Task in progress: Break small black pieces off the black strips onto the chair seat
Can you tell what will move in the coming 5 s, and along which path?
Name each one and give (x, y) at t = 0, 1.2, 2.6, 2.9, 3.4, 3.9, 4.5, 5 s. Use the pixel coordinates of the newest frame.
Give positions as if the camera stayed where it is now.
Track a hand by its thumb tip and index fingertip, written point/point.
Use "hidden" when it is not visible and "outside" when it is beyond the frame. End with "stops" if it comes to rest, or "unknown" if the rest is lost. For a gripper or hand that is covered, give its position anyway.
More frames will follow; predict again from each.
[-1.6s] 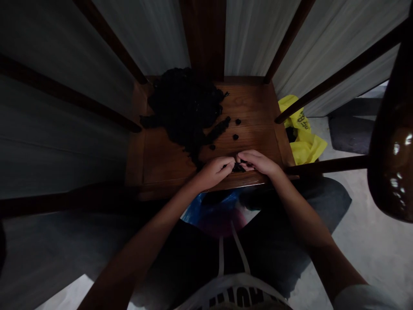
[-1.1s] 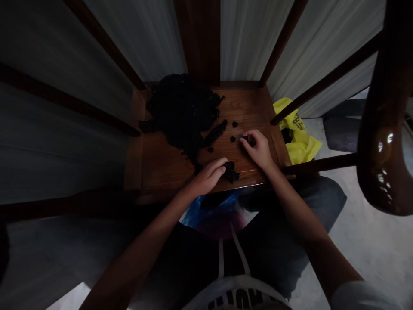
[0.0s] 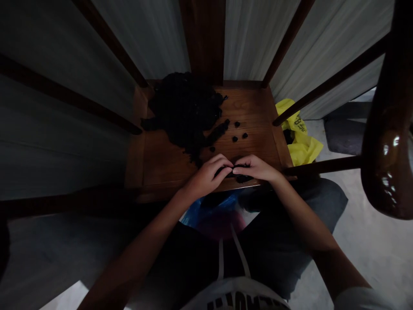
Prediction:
left hand: (232, 171)/(234, 168) (225, 162)/(226, 161) (225, 167)/(230, 166) (225, 168)/(230, 168) (227, 166)/(227, 167) (226, 163)/(227, 160) (226, 170)/(230, 169) (225, 171)/(228, 174)
right hand: (233, 172)/(236, 176) (229, 165)/(226, 166) (231, 170)/(235, 175) (230, 170)/(235, 175) (228, 170)/(234, 176) (227, 166)/(235, 177) (228, 170)/(234, 178) (229, 171)/(234, 178)

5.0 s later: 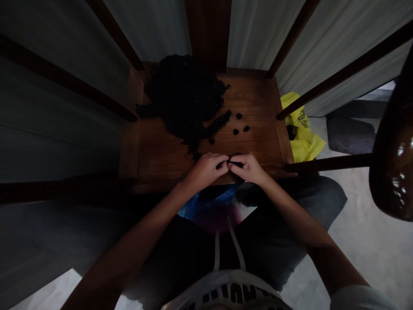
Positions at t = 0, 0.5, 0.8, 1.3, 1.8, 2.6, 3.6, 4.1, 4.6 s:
ragged black strip: (230, 164) (228, 166) (228, 163) (226, 160) (226, 163) (230, 167) (228, 175) (232, 167) (230, 159)
small black piece: hidden hidden hidden hidden hidden hidden (248, 149) (246, 132) (244, 132)
left hand: (225, 164)/(228, 167) (221, 162)/(228, 162) (223, 159)/(229, 159) (223, 157)/(228, 157) (229, 166)/(230, 159) (229, 167)/(225, 171) (230, 163)/(217, 173) (227, 160)/(232, 154) (231, 161)/(232, 154)
right hand: (229, 165)/(234, 172) (231, 168)/(236, 173) (231, 167)/(230, 166) (230, 168)/(222, 164) (230, 165)/(229, 160) (231, 167)/(235, 171) (242, 146)/(246, 156) (247, 135)/(245, 129) (226, 165)/(226, 150)

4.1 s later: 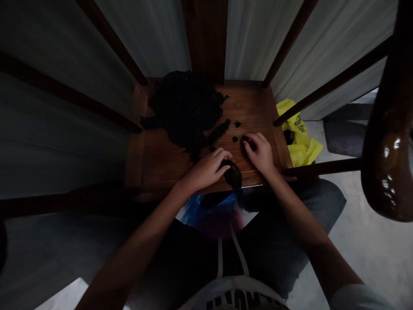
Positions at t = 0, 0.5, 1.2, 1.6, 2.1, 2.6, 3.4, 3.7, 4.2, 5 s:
left hand: (228, 166)/(233, 161) (232, 167)/(232, 161) (227, 164)/(233, 162) (228, 166)/(230, 164) (227, 169)/(229, 167) (225, 169)/(227, 171) (223, 170)/(228, 167) (225, 171)/(227, 170) (225, 171)/(229, 169) (235, 179)/(227, 177)
right hand: (246, 142)/(244, 136) (227, 171)/(227, 157) (228, 169)/(240, 173) (233, 167)/(239, 170) (231, 171)/(238, 173) (231, 172)/(239, 175) (231, 172)/(229, 160) (228, 173)/(227, 172) (229, 176)/(228, 173) (229, 173)/(234, 176)

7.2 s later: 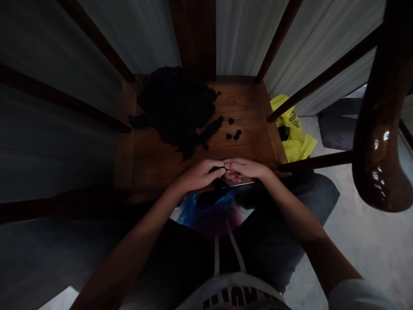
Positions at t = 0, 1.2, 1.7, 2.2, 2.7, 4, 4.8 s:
small black piece: hidden hidden hidden (229, 161) (232, 161) (230, 161) (238, 148)
left hand: (225, 170)/(221, 179) (223, 180)/(220, 187) (226, 172)/(220, 174) (223, 167)/(220, 173) (224, 168)/(221, 174) (223, 171)/(220, 177) (225, 166)/(224, 162)
right hand: (224, 167)/(224, 174) (230, 180)/(236, 182) (230, 172)/(236, 174) (232, 163)/(231, 169) (233, 161)/(233, 167) (231, 160)/(234, 166) (241, 147)/(238, 151)

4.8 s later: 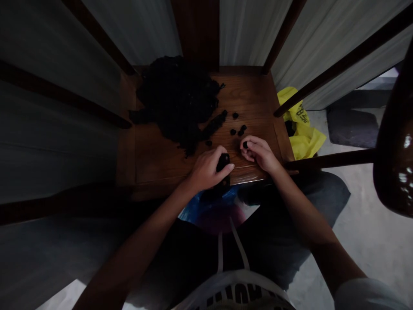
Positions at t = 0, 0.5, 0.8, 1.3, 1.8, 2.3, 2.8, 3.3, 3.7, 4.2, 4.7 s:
ragged black strip: (223, 172) (223, 175) (223, 176) (222, 176) (226, 174) (225, 176) (225, 177) (226, 178) (226, 178) (229, 176) (228, 179)
small black piece: (245, 146) (245, 130) (226, 127) stops
left hand: (230, 164)/(228, 160) (230, 164)/(234, 156) (230, 163)/(231, 154) (231, 165)/(229, 157) (225, 161)/(231, 154) (226, 163)/(229, 161) (225, 163)/(226, 164) (226, 162)/(226, 163) (225, 161)/(228, 163) (226, 165)/(219, 171) (226, 163)/(221, 171)
right hand: (247, 144)/(243, 148) (243, 134)/(245, 127) (245, 129)/(245, 122) (225, 166)/(234, 167) (230, 158)/(242, 162) (230, 165)/(240, 170) (229, 163)/(236, 169) (229, 163)/(234, 167) (231, 164)/(237, 168) (233, 162)/(240, 168) (224, 172)/(220, 154)

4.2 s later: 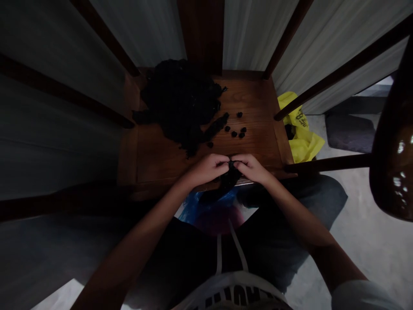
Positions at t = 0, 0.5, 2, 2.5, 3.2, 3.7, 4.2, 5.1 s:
ragged black strip: (229, 177) (228, 181) (240, 175) (239, 177) (243, 174) (240, 172) (240, 175) (244, 177)
left hand: (226, 166)/(220, 172) (227, 164)/(221, 172) (231, 165)/(230, 162) (229, 168)/(228, 170) (231, 166)/(225, 172) (231, 158)/(224, 170) (236, 160)/(223, 171) (231, 167)/(215, 172)
right hand: (233, 164)/(241, 170) (224, 173)/(221, 155) (233, 168)/(240, 173) (232, 171)/(235, 175) (234, 163)/(236, 168) (232, 158)/(234, 163) (232, 161)/(233, 166) (238, 166)/(233, 168)

